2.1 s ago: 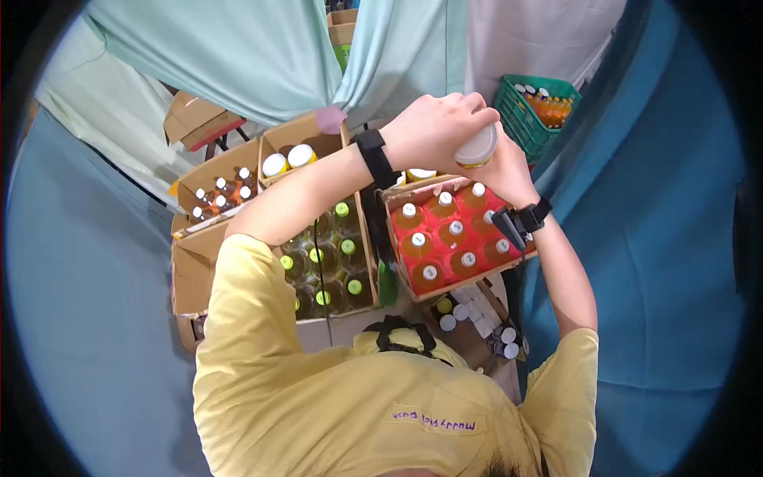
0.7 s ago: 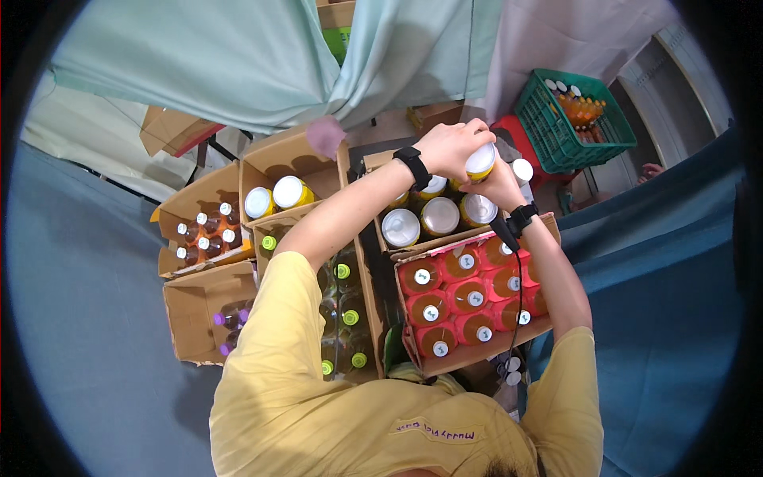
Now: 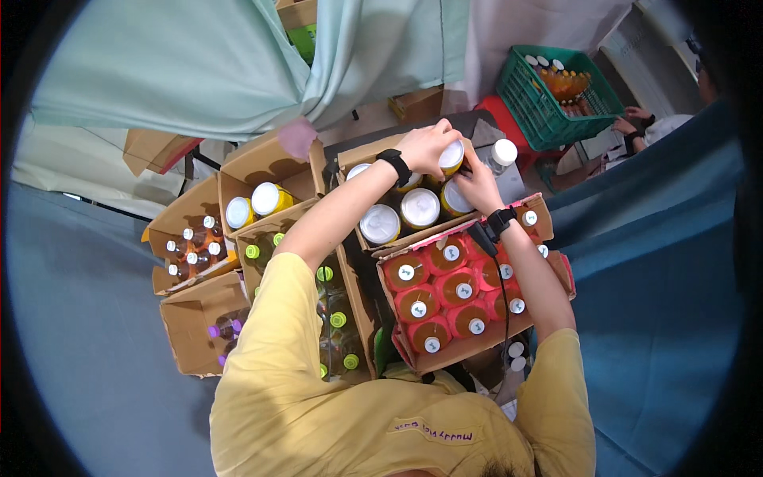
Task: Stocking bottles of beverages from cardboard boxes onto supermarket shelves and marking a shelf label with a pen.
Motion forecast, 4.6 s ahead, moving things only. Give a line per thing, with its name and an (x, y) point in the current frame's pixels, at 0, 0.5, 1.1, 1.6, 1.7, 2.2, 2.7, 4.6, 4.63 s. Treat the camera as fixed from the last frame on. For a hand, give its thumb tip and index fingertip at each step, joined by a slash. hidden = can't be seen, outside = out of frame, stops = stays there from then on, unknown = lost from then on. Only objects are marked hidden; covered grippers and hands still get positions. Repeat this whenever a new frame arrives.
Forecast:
left hand: (440, 176)/(461, 139) (439, 182)/(456, 146) (438, 179)/(453, 144) (425, 259)/(420, 224) (423, 319)/(426, 282) (440, 426)/(441, 400) (433, 435)/(434, 411) outside outside
right hand: (454, 173)/(458, 144) (455, 161)/(459, 153) (451, 168)/(458, 159) (475, 270)/(481, 249) (489, 312)/(497, 289) (497, 393)/(505, 384) (464, 399)/(470, 391) outside outside

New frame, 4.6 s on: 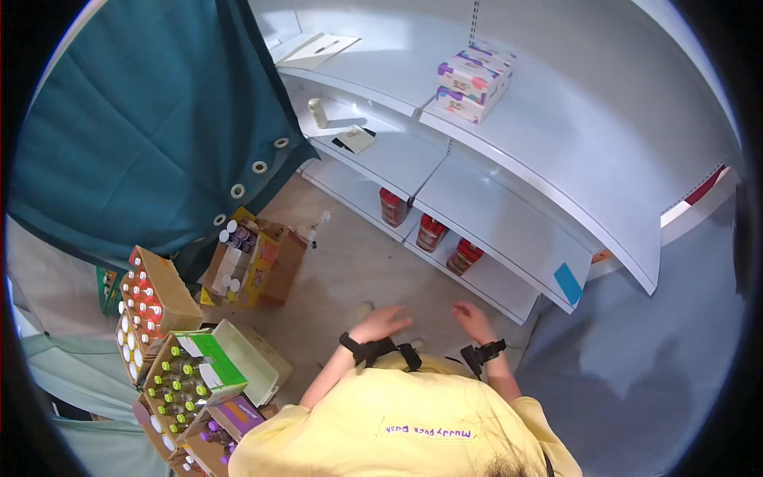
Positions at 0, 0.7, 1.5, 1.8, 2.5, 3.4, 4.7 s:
white and purple tissue pack: (467, 78) (467, 78) (468, 76) (465, 74) (407, 120) (299, 252) (235, 250)
left hand: (410, 320)/(404, 308) (452, 153)/(441, 139) (459, 97)/(440, 85) (464, 96)/(438, 80) (404, 134)/(376, 141) (288, 268)/(302, 263) (234, 262)/(239, 262)
right hand: (453, 312)/(454, 305) (483, 191)/(488, 179) (483, 106)/(505, 96) (482, 107)/(499, 93) (438, 149)/(434, 122) (304, 250)/(299, 244) (242, 245)/(242, 243)

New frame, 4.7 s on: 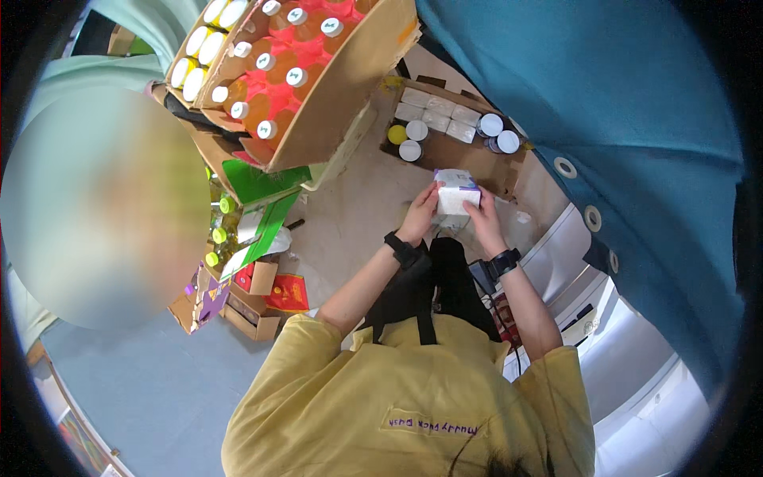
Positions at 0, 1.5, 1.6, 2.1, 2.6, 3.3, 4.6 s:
white and purple tissue pack: (457, 194) (441, 144) (444, 155) (441, 142) stops
left hand: (436, 192)/(441, 185) (438, 162)/(438, 163) (442, 173)/(441, 173) (428, 163)/(432, 165) (455, 199)/(461, 208) (483, 368)/(487, 362) outside
right hand: (466, 202)/(474, 187) (448, 156)/(452, 153) (454, 163)/(456, 164) (464, 182)/(460, 179) (469, 275)/(469, 269) (429, 439)/(434, 432) outside

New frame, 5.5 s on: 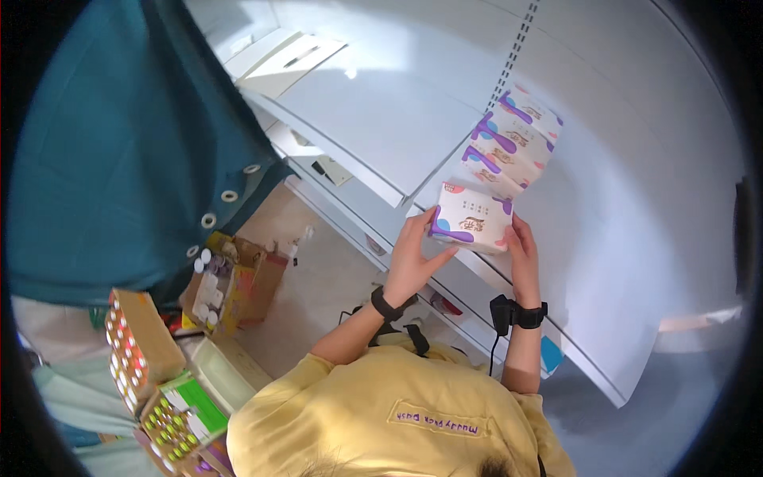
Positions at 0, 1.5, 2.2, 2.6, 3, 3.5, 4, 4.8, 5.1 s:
white and purple tissue pack: (472, 218) (230, 340) (203, 318) (199, 294) (210, 294) (226, 298) (236, 302) stops
left hand: (455, 249)/(436, 206) (223, 346)/(225, 337) (201, 329)/(205, 326) (200, 304)/(201, 305) (208, 302)/(210, 304) (223, 304)/(226, 307) (232, 309)/(232, 312) (233, 305)/(233, 310) (235, 304)/(238, 310)
right hand: (504, 231)/(511, 212) (224, 329)/(228, 316) (202, 305)/(207, 298) (200, 288)/(203, 282) (212, 290)/(214, 284) (229, 293)/(232, 288) (242, 299)/(248, 292) stops

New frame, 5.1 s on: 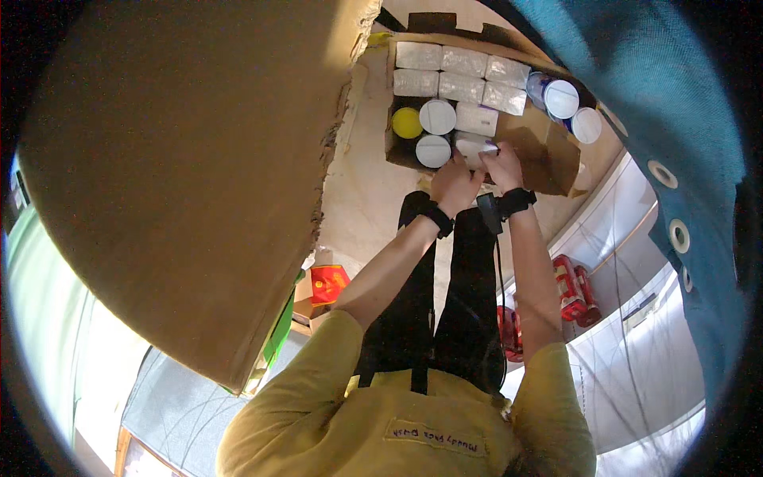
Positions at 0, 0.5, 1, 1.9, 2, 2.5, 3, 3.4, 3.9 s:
left hand: (479, 170)/(465, 160) (484, 163)/(473, 162) (479, 172)/(472, 160) (479, 280)/(480, 252) (480, 295)/(483, 267) (487, 392)/(497, 376) (498, 469)/(517, 458) outside outside/(561, 474)
right hand: (482, 154)/(492, 149) (480, 149)/(487, 144) (494, 171)/(503, 158) (497, 354)/(504, 345) (490, 363)/(496, 354) (467, 398)/(470, 389) (491, 458)/(496, 452) outside/(524, 475) outside/(546, 475)

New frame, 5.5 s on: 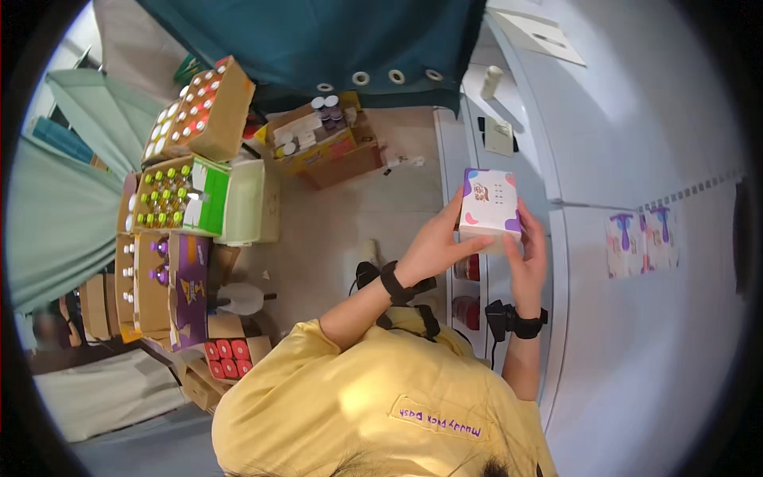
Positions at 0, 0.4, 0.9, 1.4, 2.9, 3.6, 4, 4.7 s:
white and purple tissue pack: (489, 205) (374, 164) (292, 149) (295, 132) (327, 136) stops
left hand: (489, 243)/(468, 183) (377, 179)/(361, 153) (295, 155)/(288, 147) (296, 141)/(295, 148) (328, 150)/(327, 148) (328, 151)/(329, 150) (321, 148)/(324, 151) (309, 142)/(315, 146)
right hand: (506, 237)/(521, 206) (397, 173)/(404, 155) (312, 147)/(319, 138) (311, 127)/(314, 124) (340, 139)/(344, 138) (338, 145)/(339, 143) (341, 147)/(345, 140) (340, 157)/(340, 158)

